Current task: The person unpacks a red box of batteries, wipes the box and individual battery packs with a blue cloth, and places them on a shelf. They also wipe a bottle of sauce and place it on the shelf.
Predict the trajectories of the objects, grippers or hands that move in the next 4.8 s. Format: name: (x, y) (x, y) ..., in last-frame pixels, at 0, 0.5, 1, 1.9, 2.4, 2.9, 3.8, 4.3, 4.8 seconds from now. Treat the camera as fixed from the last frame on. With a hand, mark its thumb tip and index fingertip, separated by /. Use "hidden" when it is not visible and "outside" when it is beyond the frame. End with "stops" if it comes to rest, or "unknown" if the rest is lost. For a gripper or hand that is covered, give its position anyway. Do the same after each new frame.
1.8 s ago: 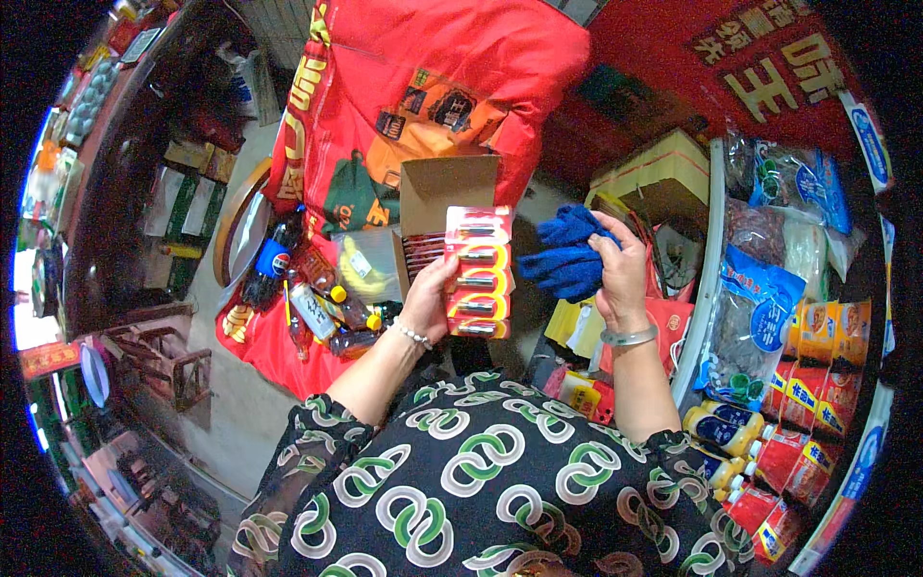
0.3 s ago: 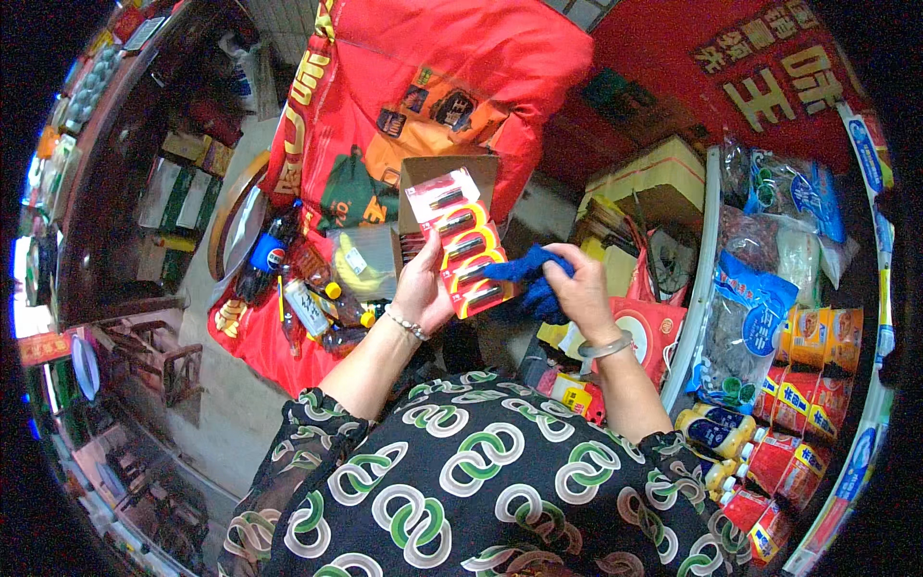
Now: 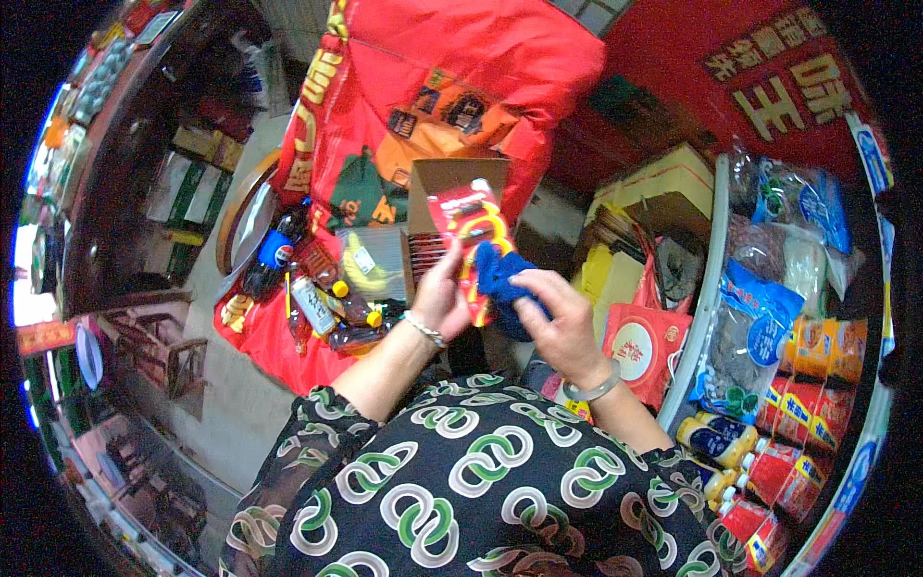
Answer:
blue cloth: (503, 286) (558, 299) (550, 343) (519, 331) (502, 328) (497, 333) hidden hidden (495, 347)
red battery blister pack: (473, 238) (503, 273) (461, 262) (486, 299) (478, 301) (471, 304) (468, 300) stops
left hand: (457, 238)/(495, 237) (488, 268)/(507, 266) (456, 271)/(461, 257) (457, 295)/(455, 281) (434, 275)/(434, 273) (455, 292)/(440, 277) (446, 287)/(443, 281) (439, 292)/(449, 284) (448, 293)/(445, 293)
right hand: (522, 301)/(519, 280) (578, 285)/(578, 271) (557, 329)/(554, 307) (525, 315)/(520, 305) (509, 309)/(506, 300) (509, 313)/(506, 307) (499, 316)/(501, 293) (507, 319)/(504, 287) (502, 334)/(504, 297)

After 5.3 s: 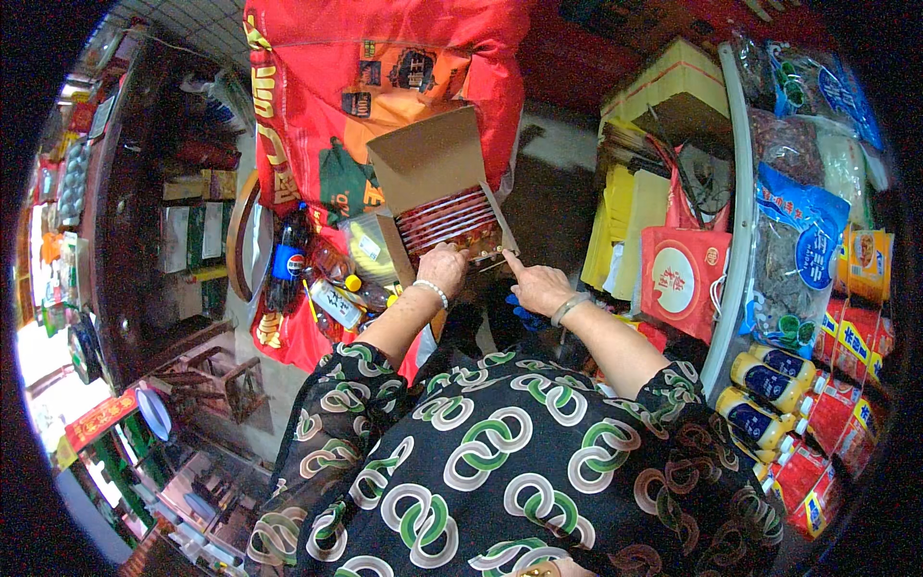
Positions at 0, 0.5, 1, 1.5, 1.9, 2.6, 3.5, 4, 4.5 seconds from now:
blue cloth: (522, 309) (533, 287) (553, 225) (512, 288) (552, 237) (542, 281) (588, 293) (585, 298) (583, 304)
red battery blister pack: (485, 255) (489, 252) (465, 220) (461, 290) (504, 334) (530, 346) (475, 239) (496, 238) (499, 245)
left hand: (459, 262)/(460, 257) (459, 258)/(465, 249) (458, 240)/(464, 215) (461, 308)/(483, 294) (489, 345)/(517, 330) (515, 349)/(540, 334) (460, 259)/(453, 258) (476, 248)/(472, 250) (478, 248)/(479, 240)
right hand: (518, 288)/(511, 250) (530, 286)/(529, 266) (577, 218)/(574, 195) (530, 290)/(507, 266) (560, 234)/(539, 207) (556, 264)/(525, 265) (606, 271)/(586, 264) (604, 278)/(587, 272) (600, 282)/(584, 275)

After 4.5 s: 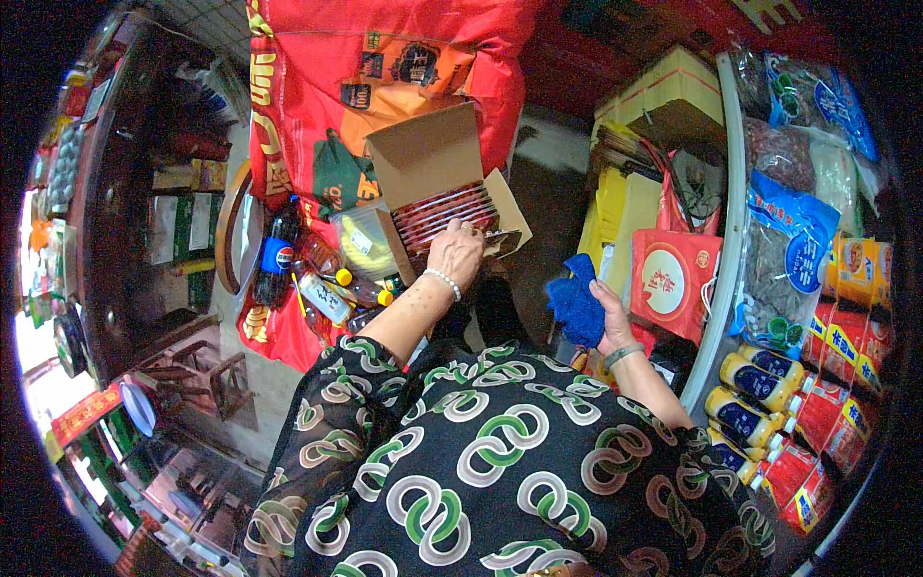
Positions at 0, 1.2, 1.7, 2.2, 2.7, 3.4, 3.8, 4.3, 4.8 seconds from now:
blue cloth: (575, 303) (571, 305) (567, 304) (558, 300) (548, 292) (529, 296) (531, 301) stops
red battery blister pack: (495, 242) (464, 236) (464, 240) (453, 240) stops
left hand: (471, 245)/(472, 237) (444, 243)/(445, 239) (446, 265)/(444, 259) (443, 277)/(441, 270) (395, 280)/(379, 264) (444, 267)/(439, 246) (446, 283)/(444, 263) (447, 293)/(451, 271) (450, 297)/(452, 274)
right hand: (593, 281)/(577, 274) (585, 286)/(572, 280) (586, 279)/(567, 279) (556, 288)/(548, 254) (545, 273)/(526, 230) (535, 281)/(510, 232) (534, 281)/(510, 233) (538, 281)/(515, 234) (540, 281)/(517, 234)

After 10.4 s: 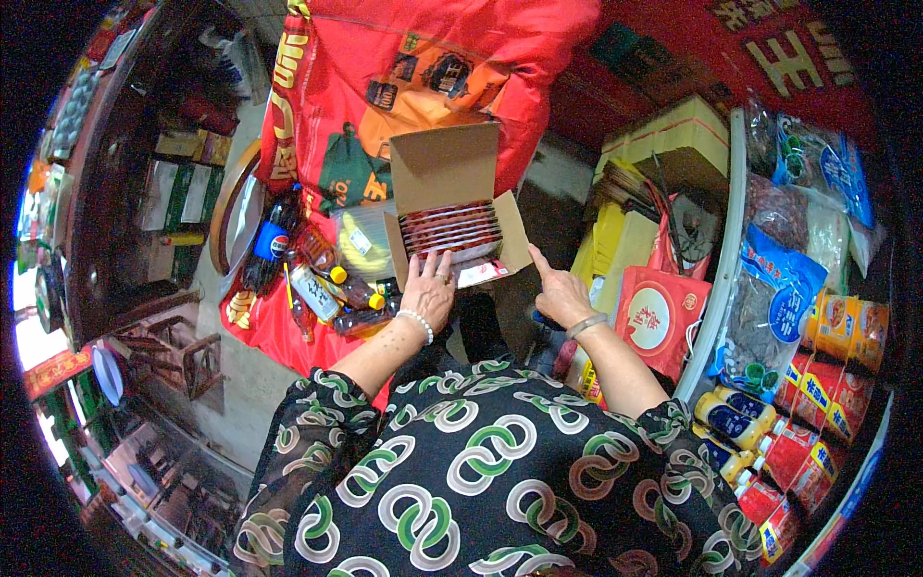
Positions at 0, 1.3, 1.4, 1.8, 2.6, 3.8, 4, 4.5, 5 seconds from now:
red battery box: (451, 224) (452, 233) (451, 234) (450, 229) (451, 229) (464, 243) stops
blue cloth: hidden (526, 323) (525, 323) (524, 332) hidden (526, 332) (526, 333) (535, 325) (511, 307)
left hand: (445, 290)/(452, 270) (425, 303)/(422, 267) (425, 297)/(423, 265) (428, 291)/(419, 269) (371, 148)/(380, 145) (409, 235)/(424, 209) (421, 256)/(420, 248) (424, 264)/(404, 249) (428, 255)/(404, 244)
right hand: (551, 295)/(535, 244) (523, 299)/(502, 258) (523, 299)/(502, 258) (525, 311)/(514, 264) (524, 315)/(511, 269) (528, 310)/(517, 271) (527, 310)/(515, 274) (523, 290)/(528, 275) (501, 270)/(504, 251)

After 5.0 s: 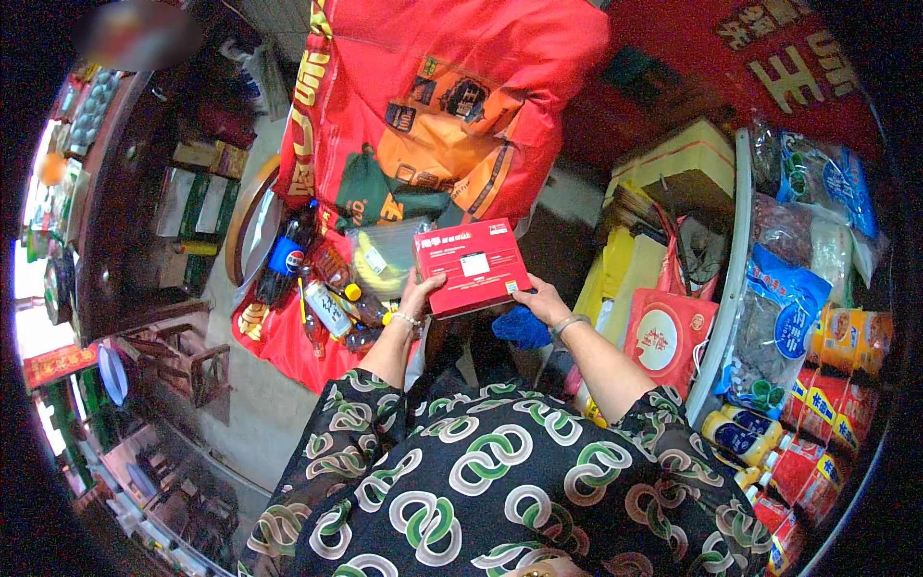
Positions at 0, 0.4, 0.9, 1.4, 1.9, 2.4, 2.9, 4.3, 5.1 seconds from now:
red battery box: (472, 267) (418, 264) (430, 297) (512, 288) (558, 321) (578, 326) (525, 343) (617, 335) (696, 445)
blue cloth: (521, 327) (571, 292) (510, 240) (485, 168) (544, 183) (622, 209) (715, 250) hidden hidden
left hand: (441, 275)/(418, 264) (359, 291)/(380, 271) (357, 326)/(382, 278) (413, 327)/(446, 275) (461, 364)/(483, 283) (467, 368)/(487, 273) (430, 380)/(452, 292) (556, 298)/(587, 283) (705, 424)/(694, 397)
right hand: (512, 291)/(515, 273) (586, 261)/(573, 241) (529, 245)/(523, 204) (539, 204)/(491, 212) (576, 247)/(548, 253) (574, 262)/(551, 267) (737, 236)/(690, 219) (567, 393)/(554, 387) (609, 433)/(601, 420)

